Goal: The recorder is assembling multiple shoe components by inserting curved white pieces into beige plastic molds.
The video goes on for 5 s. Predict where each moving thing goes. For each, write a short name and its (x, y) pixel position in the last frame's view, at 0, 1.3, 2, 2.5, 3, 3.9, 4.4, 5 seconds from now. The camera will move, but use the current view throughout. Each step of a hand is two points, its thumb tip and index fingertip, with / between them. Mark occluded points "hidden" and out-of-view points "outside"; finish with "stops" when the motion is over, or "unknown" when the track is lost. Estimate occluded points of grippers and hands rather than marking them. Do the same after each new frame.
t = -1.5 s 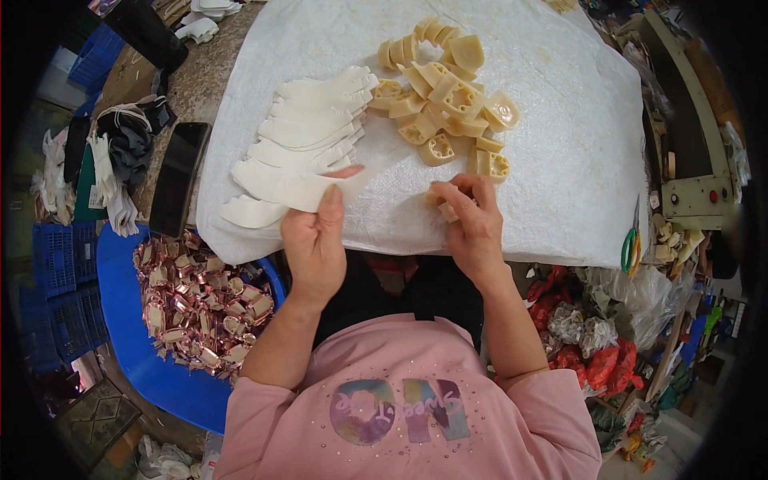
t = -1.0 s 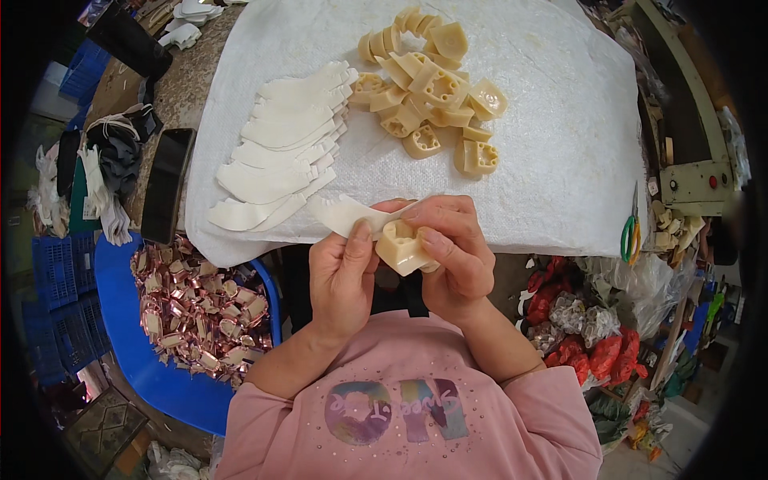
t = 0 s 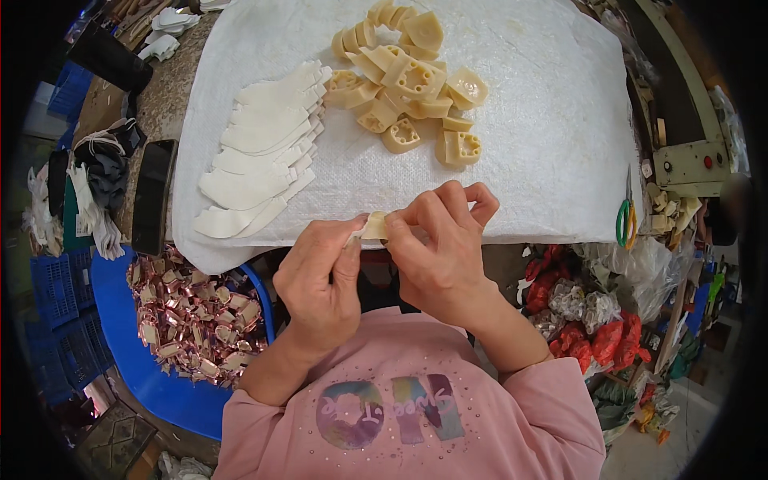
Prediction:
curved white strip with metallic pink face: (359, 230) (363, 204) (403, 238) (402, 280) (392, 243) (396, 245) (376, 232) (372, 251)
beige plastic heel block: (376, 227) (350, 224) (397, 243) (398, 267) (395, 244) (398, 238) (385, 252) (387, 260)
left hand: (352, 237)/(356, 221) (340, 240)/(343, 238) (384, 258)/(390, 253) (399, 275)/(388, 282) (383, 239)/(379, 226) (400, 261)/(394, 252) (378, 248)/(386, 199) (371, 261)/(375, 210)
right hand: (403, 246)/(391, 233) (394, 250)/(400, 226) (419, 248)/(397, 230) (401, 267)/(390, 232) (411, 230)/(396, 210) (409, 244)/(401, 204) (386, 262)/(386, 225) (378, 251)/(361, 244)

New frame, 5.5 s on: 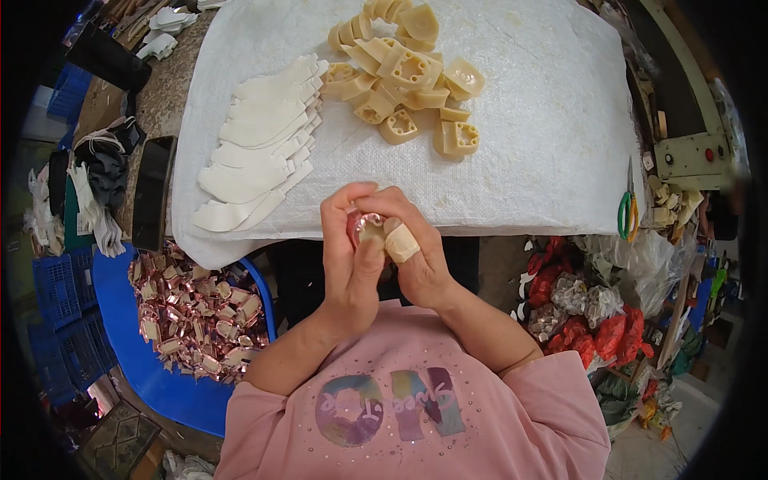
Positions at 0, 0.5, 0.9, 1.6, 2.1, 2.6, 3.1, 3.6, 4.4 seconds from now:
curved white strip with metallic pink face: (364, 223) (364, 213) (381, 234) (387, 244) (376, 230) (293, 216) (137, 317) (144, 309) (147, 313)
beige plastic heel block: (372, 236) (366, 223) (384, 236) (384, 244) (374, 230) (288, 224) (136, 317) (143, 309) (146, 313)
left hand: (358, 228)/(358, 177) (393, 271)/(341, 170) (388, 250)/(377, 203) (401, 238)/(376, 213) (386, 223)/(360, 204) (307, 219)/(266, 198) (142, 301)/(128, 304) (150, 298)/(131, 300) (152, 301)/(134, 303)
right hand: (385, 232)/(355, 198) (371, 234)/(378, 210) (396, 202)/(389, 210) (396, 218)/(375, 214) (386, 212)/(368, 200) (667, 416)/(649, 430) (512, 319)/(508, 320) unknown

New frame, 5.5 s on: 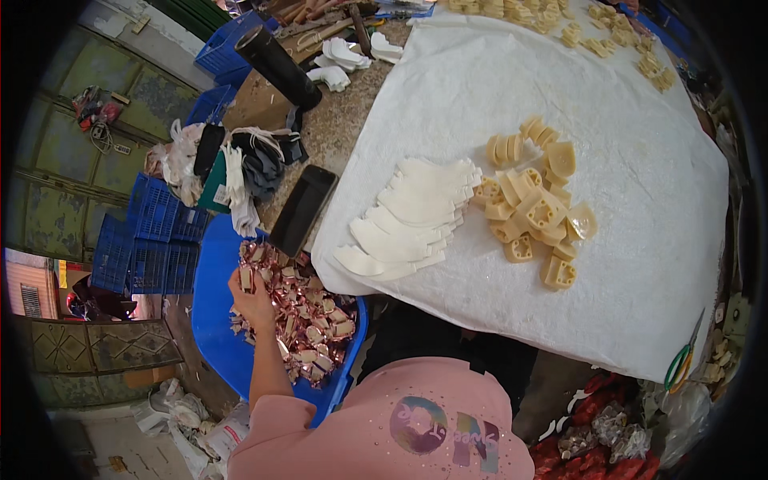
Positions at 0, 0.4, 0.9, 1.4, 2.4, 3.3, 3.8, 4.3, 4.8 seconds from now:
curved white strip with metallic pink face: (247, 280) (249, 278) (235, 301) (226, 305) hidden hidden hidden hidden hidden
beige plastic heel block: (246, 280) (248, 278) (234, 301) (226, 305) hidden hidden hidden hidden hidden
left hand: (255, 273)/(239, 269) (256, 274)/(240, 269) (239, 296)/(226, 294) (229, 297)/(219, 293) (372, 268)/(367, 250) (363, 263)/(352, 236) (365, 263)/(354, 236) (370, 262)/(360, 238) (373, 266)/(362, 243)

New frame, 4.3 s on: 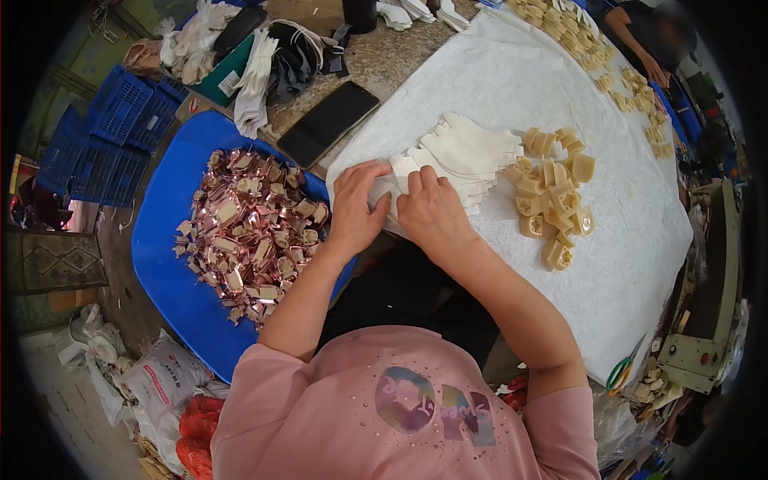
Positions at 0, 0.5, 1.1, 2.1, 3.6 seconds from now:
curved white strip with metallic pink face: (385, 202) (388, 201) (386, 198) (426, 211) (472, 245)
left hand: (383, 198)/(385, 170) (386, 203)/(387, 175) (386, 203)/(388, 176) (408, 217)/(419, 196) (474, 236)/(483, 230)
right hand: (414, 209)/(416, 204) (414, 211)/(418, 205) (412, 207)/(416, 201) (457, 197)/(451, 181) (547, 267)/(552, 247)

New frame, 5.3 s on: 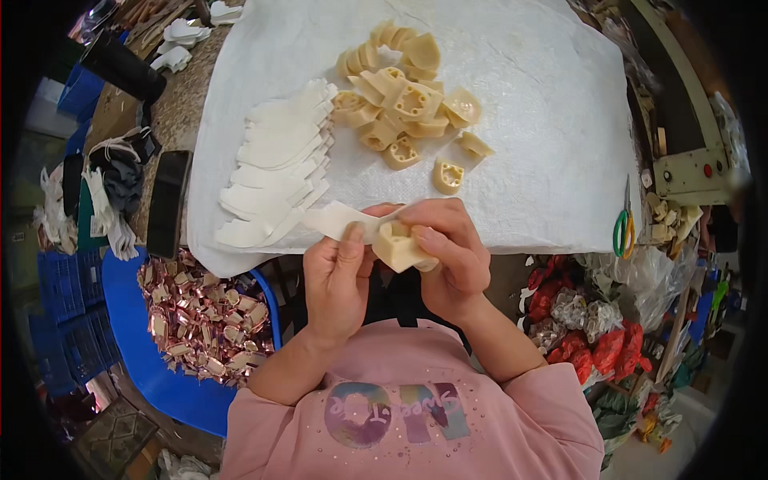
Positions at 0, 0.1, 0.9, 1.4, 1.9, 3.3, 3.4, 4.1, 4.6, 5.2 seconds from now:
curved white strip with metallic pink face: (350, 222) (347, 226) (349, 232) (369, 242) (376, 253) (393, 248) (391, 250) (376, 249) (387, 249) (370, 252)
beige plastic heel block: (400, 245) (392, 251) (376, 233) (373, 229) (381, 265) (386, 247) (381, 246) (379, 246) (400, 255) (389, 246)
left hand: (349, 225)/(383, 206) (347, 232)/(379, 213) (343, 240)/(353, 220) (362, 242)/(363, 223) (385, 253)/(373, 250) (374, 260)/(380, 257) (367, 258)/(367, 257) (368, 242)/(359, 229) (389, 249)/(379, 241) (368, 267)/(373, 217)
right hand: (408, 242)/(415, 223) (402, 243)/(404, 236) (408, 242)/(397, 233) (400, 245)/(386, 235) (402, 270)/(387, 262) (407, 248)/(390, 238) (404, 244)/(390, 233) (403, 224)/(387, 207) (394, 243)/(400, 234) (392, 259)/(390, 211)

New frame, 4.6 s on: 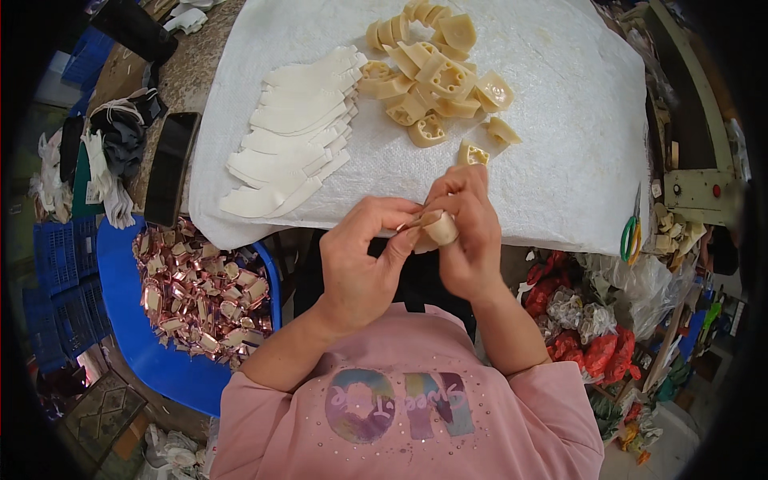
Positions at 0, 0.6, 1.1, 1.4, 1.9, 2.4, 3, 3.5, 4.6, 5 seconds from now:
curved white strip with metallic pink face: (414, 228) (401, 228) (417, 234) (407, 245) (399, 217) (395, 209) (406, 238) (407, 229) (124, 303) hidden
beige plastic heel block: (424, 235) (422, 224) (419, 248) (411, 250) (403, 230) (398, 221) (408, 236) (403, 229) (123, 303) hidden
left hand: (416, 228)/(407, 219) (396, 245)/(402, 192) (391, 234)/(409, 182) (399, 248)/(401, 191) (380, 221)/(388, 172) (419, 268)/(386, 169) (412, 248)/(410, 204) (416, 229)/(394, 205) (176, 278)/(153, 270) (270, 241)/(267, 233)
right hand: (421, 222)/(429, 214) (419, 239)/(424, 188) (417, 211)/(400, 208) (398, 235)/(381, 230) (413, 227)/(388, 195) (399, 232)/(407, 208) (416, 216)/(417, 219) (420, 207)/(402, 204) (297, 210)/(291, 200) (293, 219)/(294, 212)

